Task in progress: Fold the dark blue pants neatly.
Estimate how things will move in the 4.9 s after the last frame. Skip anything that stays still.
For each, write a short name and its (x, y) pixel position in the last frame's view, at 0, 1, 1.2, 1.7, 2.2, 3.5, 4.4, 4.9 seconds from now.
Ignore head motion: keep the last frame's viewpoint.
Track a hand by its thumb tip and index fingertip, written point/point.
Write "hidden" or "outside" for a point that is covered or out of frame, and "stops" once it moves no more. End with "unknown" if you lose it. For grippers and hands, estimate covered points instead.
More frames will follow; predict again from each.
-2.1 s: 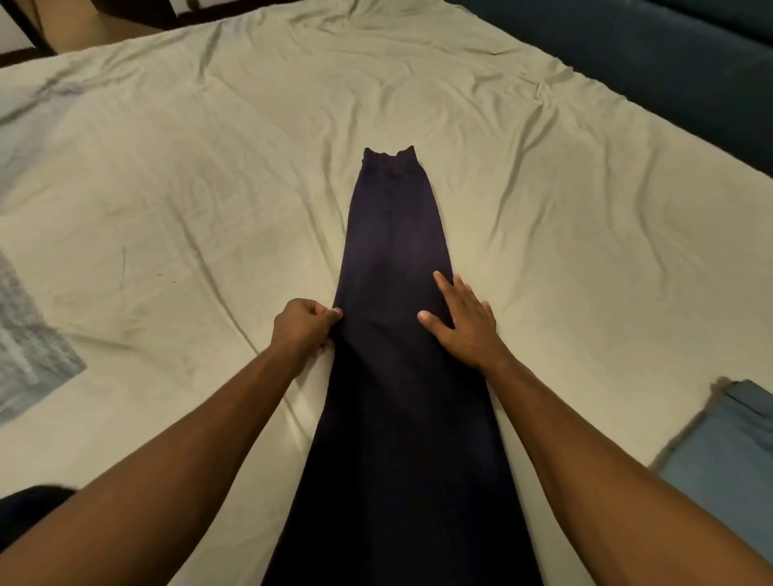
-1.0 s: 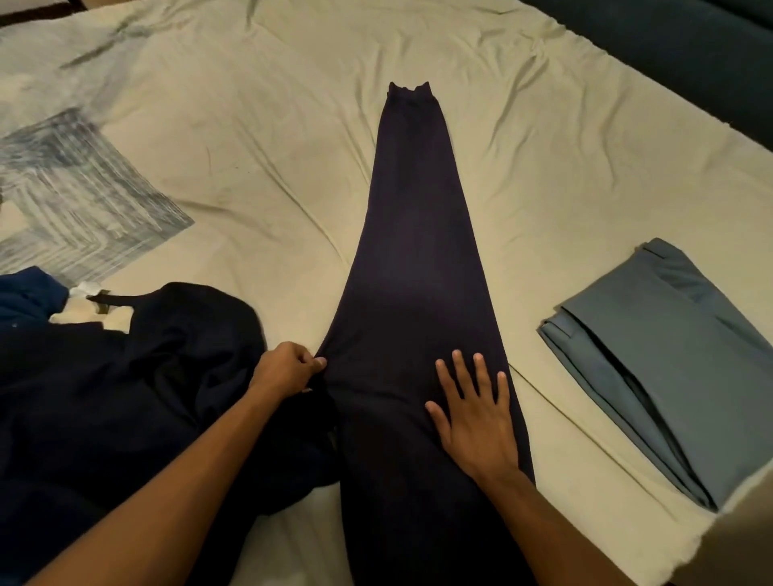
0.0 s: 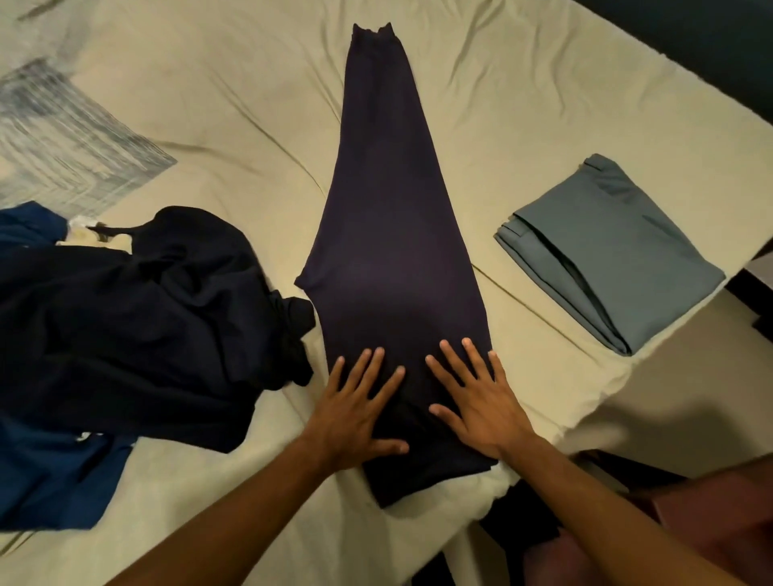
dark purplish-blue jogger pants: (393, 278) (396, 265) (395, 243) (395, 220) (390, 192) (386, 178) (386, 197) (385, 182)
left hand: (408, 441)/(396, 370) (377, 465)/(393, 439) (370, 350)/(380, 343) (347, 198)/(349, 211) (345, 155)/(334, 168) (327, 231)/(320, 241) (342, 170)/(334, 177) (330, 146)/(325, 154)
right hand: (433, 403)/(434, 357) (476, 432)/(479, 430) (473, 337)/(481, 348) (426, 214)/(428, 208) (430, 164)/(431, 159) (446, 218)/(457, 228) (413, 171)/(432, 175) (416, 144)/(429, 150)

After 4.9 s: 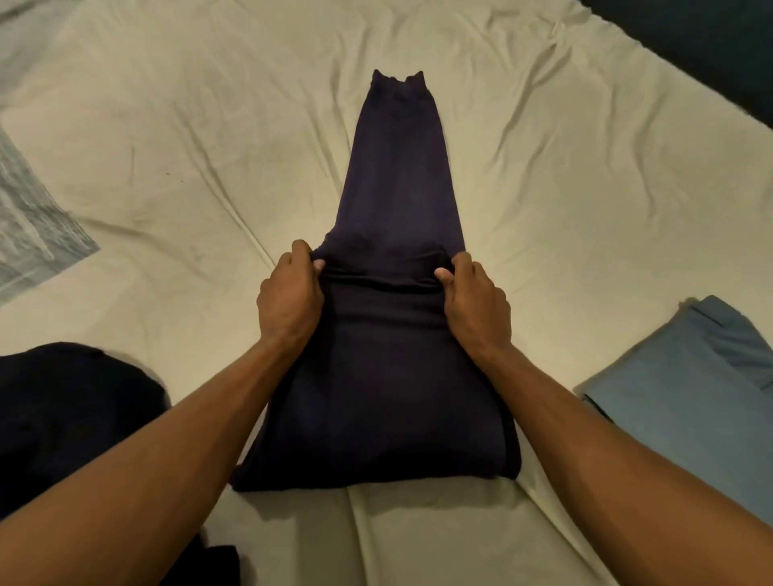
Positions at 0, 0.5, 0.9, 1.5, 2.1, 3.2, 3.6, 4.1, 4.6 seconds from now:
dark purplish-blue jogger pants: (389, 314) (392, 304) (387, 318) (387, 324) (390, 320) (396, 348) (396, 338) stops
left hand: (312, 256)/(305, 265) (384, 330)/(371, 281) (352, 433)/(346, 371) (375, 505)/(354, 416) (267, 501)/(282, 463) (342, 264)/(329, 266) (343, 253)/(330, 249) (384, 311)/(367, 264) (334, 554)/(348, 457)
right hand: (441, 266)/(459, 268) (403, 325)/(413, 277) (408, 406)/(412, 349) (396, 497)/(407, 400) (465, 477)/(452, 440) (434, 283)/(450, 282) (436, 267)/(451, 268) (409, 309)/(426, 265) (429, 532)/(428, 444)

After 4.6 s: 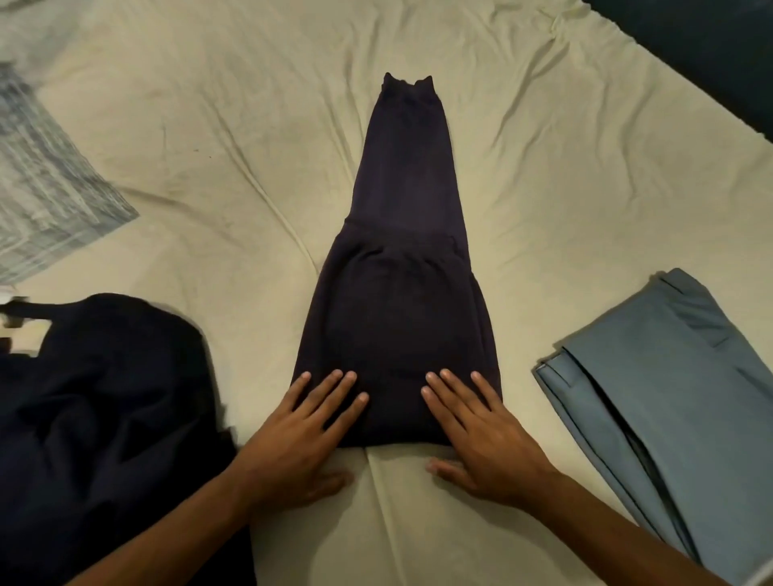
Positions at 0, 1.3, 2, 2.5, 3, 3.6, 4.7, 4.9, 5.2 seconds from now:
dark purplish-blue jogger pants: (399, 296) (399, 327) (412, 222) (410, 220) (408, 221) (407, 230) (406, 215) (407, 206) (408, 204)
left hand: (348, 470)/(360, 396) (299, 424)/(331, 421) (343, 109)/(351, 117) (353, 112)/(357, 115) (402, 226)/(391, 196) (353, 141)/(337, 137) (400, 161)/(389, 134) (401, 208)/(394, 180) (376, 233)/(336, 221)
right hand: (428, 455)/(428, 387) (476, 444)/(474, 452) (483, 154)/(479, 158) (457, 133)/(456, 134) (415, 190)/(417, 170) (445, 152)/(451, 147) (415, 169)/(430, 140) (420, 212)/(430, 184) (436, 236)/(481, 223)

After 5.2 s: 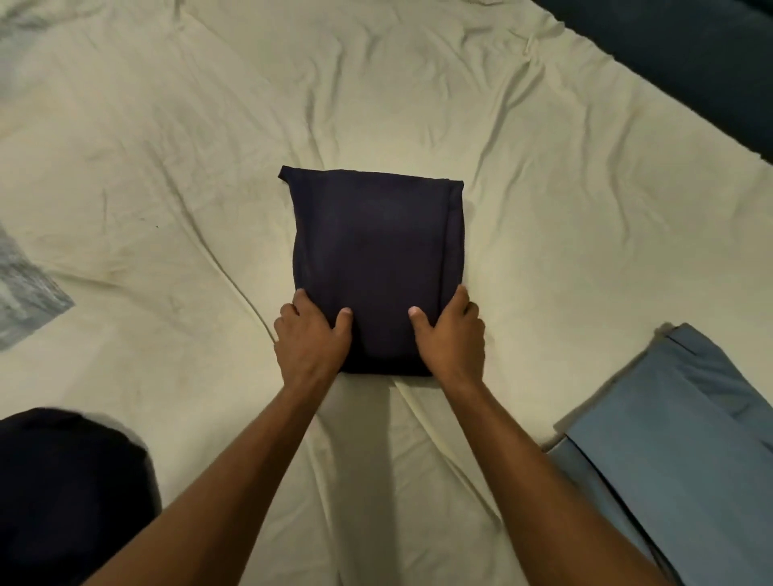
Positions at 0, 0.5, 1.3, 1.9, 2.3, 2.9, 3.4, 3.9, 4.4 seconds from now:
dark purplish-blue jogger pants: (379, 272) (384, 290) (418, 520) (473, 540) outside (687, 420) (655, 461) (661, 472) (664, 470)
left hand: (345, 308)/(300, 295) (365, 341)/(350, 345) outside outside unknown
right hand: (413, 307)/(463, 285) (441, 343)/(449, 344) outside outside unknown

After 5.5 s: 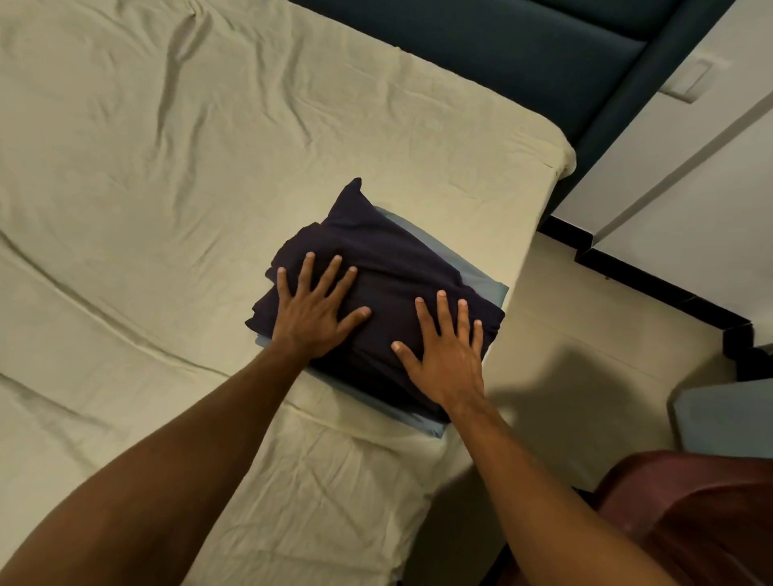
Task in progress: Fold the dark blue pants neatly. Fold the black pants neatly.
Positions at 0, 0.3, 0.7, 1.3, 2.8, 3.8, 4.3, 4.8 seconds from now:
black trousers: outside outside outside outside outside outside (152, 542) (134, 341)
left hand: (366, 307)/(350, 264) (355, 296)/(334, 257) (242, 362)/(210, 319) outside outside outside outside unknown
right hand: (399, 341)/(423, 299) (397, 348)/(429, 301) (316, 387)/(342, 324) outside outside outside unknown

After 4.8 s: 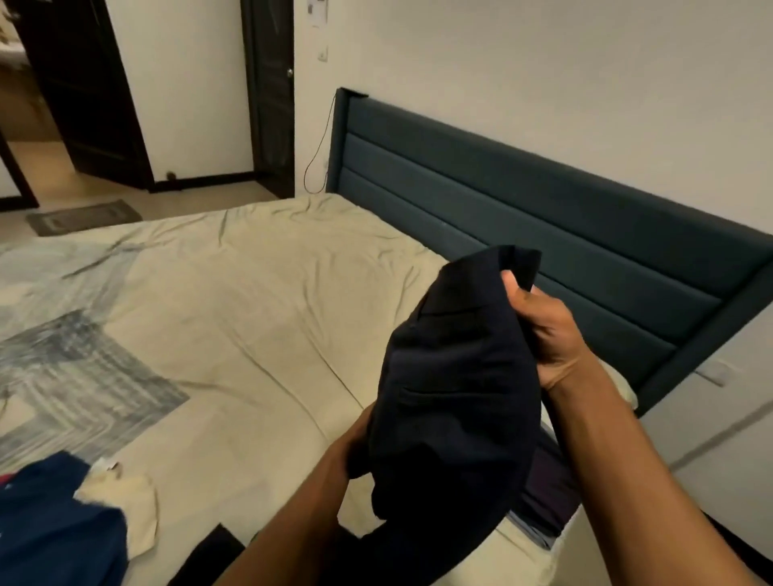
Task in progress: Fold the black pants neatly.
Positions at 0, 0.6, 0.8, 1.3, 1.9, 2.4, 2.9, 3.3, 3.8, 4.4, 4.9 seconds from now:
black trousers: (447, 417) (452, 299) (455, 284) (471, 228) (496, 255) (552, 280) (511, 298) (534, 229) (516, 178) (459, 36) (427, 101)
left hand: (395, 427)/(404, 422) (287, 130)/(297, 112) (330, 60)/(323, 108) outside (267, 31)/(284, 31) (561, 22)/outside (335, 133)/(331, 156) outside outside outside outside
right hand: (509, 284)/(472, 284) (700, 80)/(670, 91) (742, 28)/(722, 33) outside outside outside outside outside outside/(628, 2) outside outside

